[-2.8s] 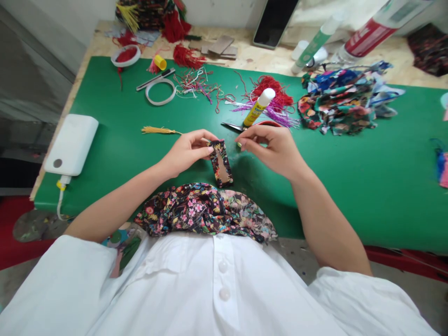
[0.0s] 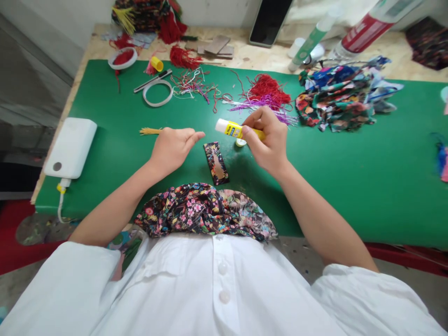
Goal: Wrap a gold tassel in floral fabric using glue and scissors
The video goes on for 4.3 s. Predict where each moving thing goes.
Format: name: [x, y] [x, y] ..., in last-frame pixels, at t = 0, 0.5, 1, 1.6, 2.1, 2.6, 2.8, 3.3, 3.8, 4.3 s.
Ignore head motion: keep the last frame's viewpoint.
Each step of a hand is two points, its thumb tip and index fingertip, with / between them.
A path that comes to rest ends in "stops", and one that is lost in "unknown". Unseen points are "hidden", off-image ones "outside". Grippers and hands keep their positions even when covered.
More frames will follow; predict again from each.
yellow glue stick: [240, 131] [249, 141] [240, 152] [237, 152] [240, 150] [236, 136] [231, 139] [224, 140] [237, 136] [295, 103]
left hand: [206, 131]/[186, 150] [210, 141]/[200, 147] [210, 156]/[209, 139] [211, 160]/[216, 146] [210, 159]/[216, 147] [213, 162]/[217, 151] [212, 162]/[216, 151] [212, 173]/[215, 151] [212, 172]/[209, 150] [215, 171]/[215, 148]
right hand: [238, 125]/[241, 128] [235, 124]/[239, 139] [225, 131]/[228, 146] [228, 130]/[230, 146] [239, 120]/[234, 143] [217, 139]/[232, 138] [214, 142]/[228, 141] [210, 149]/[222, 143] [227, 133]/[231, 137] [323, 68]/[294, 102]

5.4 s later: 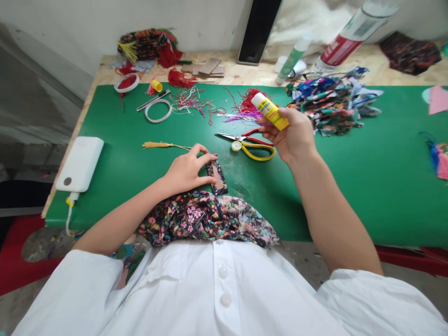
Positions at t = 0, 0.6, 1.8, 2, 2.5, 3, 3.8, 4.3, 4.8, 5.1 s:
floral fabric-wrapped cardboard strip: [217, 175] [217, 175] [217, 175] [216, 175] [217, 179] [214, 181] [223, 161] [217, 159] stops
yellow glue stick: [270, 111] [267, 110] [258, 114] stops
left hand: [214, 179]/[215, 158] [214, 179]/[216, 159] [214, 178]/[220, 158] [213, 179]/[216, 147] [208, 167]/[213, 155] [207, 177]/[209, 174] [221, 168]/[217, 177] [219, 161]/[214, 168] [221, 161]/[217, 168] [219, 159]/[217, 165]
right hand: [273, 111]/[272, 110] [250, 119]/[262, 113] [259, 119]/[265, 106] [246, 131]/[242, 125] [222, 164]/[216, 162] [216, 179]/[216, 183] [232, 137]/[240, 148] [224, 150]/[230, 163] [235, 146]/[233, 164] [225, 152]/[229, 162]

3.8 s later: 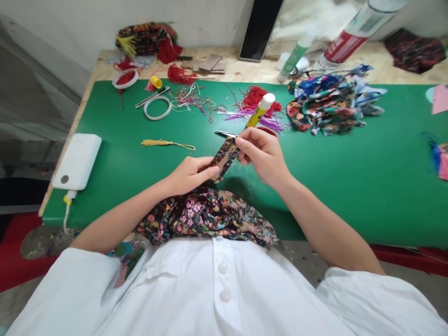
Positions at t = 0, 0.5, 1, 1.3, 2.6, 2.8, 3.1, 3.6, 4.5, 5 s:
left hand: [221, 167]/[217, 176] [219, 159]/[214, 167] [221, 159]/[217, 166] [219, 158]/[217, 163] [218, 166]/[212, 176] [218, 166]/[211, 176] [218, 166]/[210, 176] [218, 169]/[209, 176] [217, 166]/[209, 169] [214, 164]/[212, 164]
right hand: [233, 135]/[240, 147] [225, 148]/[230, 162] [236, 144]/[233, 162] [225, 150]/[230, 160] [225, 144]/[235, 155] [225, 146]/[237, 156] [238, 141]/[241, 158] [220, 154]/[228, 154] [255, 127]/[252, 146] [232, 145]/[227, 145]

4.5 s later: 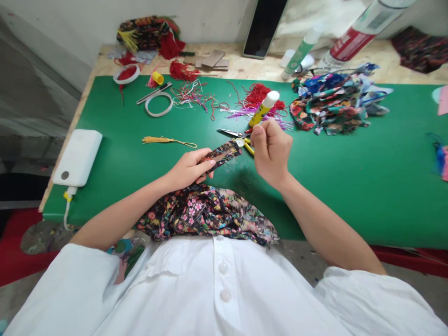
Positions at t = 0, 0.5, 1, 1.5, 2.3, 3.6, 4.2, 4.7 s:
floral fabric-wrapped cardboard strip: [220, 157] [219, 161] [214, 163] stops
red and yellow handled scissors: [246, 139] [246, 139] [246, 139] [247, 139] [235, 140] [248, 128] [256, 129] [263, 124]
thin white tape roll: [159, 104] [159, 104] [159, 104] [159, 103] [147, 82] [198, 114] [214, 129] [225, 144]
left hand: [219, 164]/[211, 167] [216, 162]/[214, 163] [201, 156]/[204, 157] [167, 119]/[166, 114] [149, 88]/[143, 97] [195, 125]/[186, 123] [210, 148]/[209, 124] [212, 166]/[220, 138]
right hand: [259, 124]/[255, 144] [234, 143]/[229, 143] [250, 133]/[248, 136] [259, 144]/[253, 135] [245, 145]/[237, 137] [247, 135]/[250, 131] [234, 134]/[252, 137] [237, 134]/[245, 132]

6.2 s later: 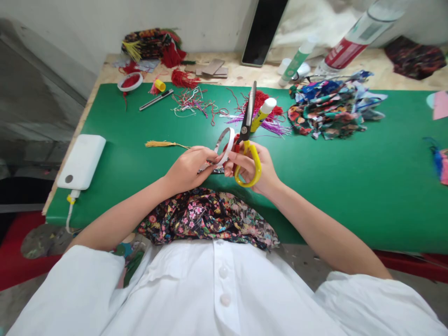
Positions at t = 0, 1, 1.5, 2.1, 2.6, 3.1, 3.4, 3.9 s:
red and yellow handled scissors: [246, 139] [239, 145] [253, 137] [240, 153] [250, 145] [245, 145] [233, 151] [229, 152]
thin white tape roll: [224, 147] [226, 151] [221, 148] [222, 150] [220, 151] [208, 134] [202, 127] [204, 128]
left hand: [215, 165]/[219, 161] [216, 171]/[223, 162] [214, 167]/[220, 155] [214, 166]/[224, 152] [215, 167]/[226, 156] [207, 150]/[208, 135] [199, 143]/[201, 127] [203, 143]/[201, 128]
right hand: [225, 153]/[228, 155] [220, 158]/[231, 158] [228, 148]/[239, 148] [220, 157]/[234, 159] [228, 149]/[237, 151] [224, 155]/[248, 149] [217, 162]/[233, 151] [220, 159]/[233, 157]

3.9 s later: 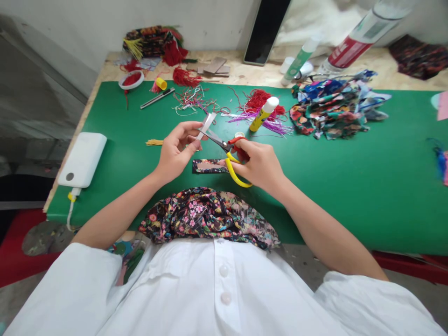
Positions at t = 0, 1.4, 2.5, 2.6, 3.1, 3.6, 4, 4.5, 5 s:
red and yellow handled scissors: [230, 151] [228, 151] [224, 150] [222, 147] [203, 142] [204, 141] [203, 137] stops
thin white tape roll: [206, 127] [167, 121] stops
small round pale-yellow cap: [239, 136] [239, 136] [239, 136] [239, 136] [240, 136] [240, 136] [240, 136] [247, 139] [255, 141]
small white piece of tape: hidden [204, 126] [186, 125] [187, 125] [199, 131] [199, 129] [200, 125] [195, 123] [195, 158]
left hand: [204, 142]/[203, 127] [176, 130]/[177, 127] [189, 118]/[184, 127] [187, 116]/[184, 126] [200, 141]/[195, 131] [200, 141]/[195, 129] [197, 138]/[194, 128] [194, 134]/[191, 126] [199, 160]/[195, 158]
right hand: [221, 158]/[234, 156] [227, 156]/[236, 158] [228, 158]/[230, 150] [231, 156]/[227, 144] [214, 146]/[211, 144] [220, 137]/[213, 137] [238, 140]/[233, 130] [245, 148]/[239, 144] [226, 170]/[225, 162]

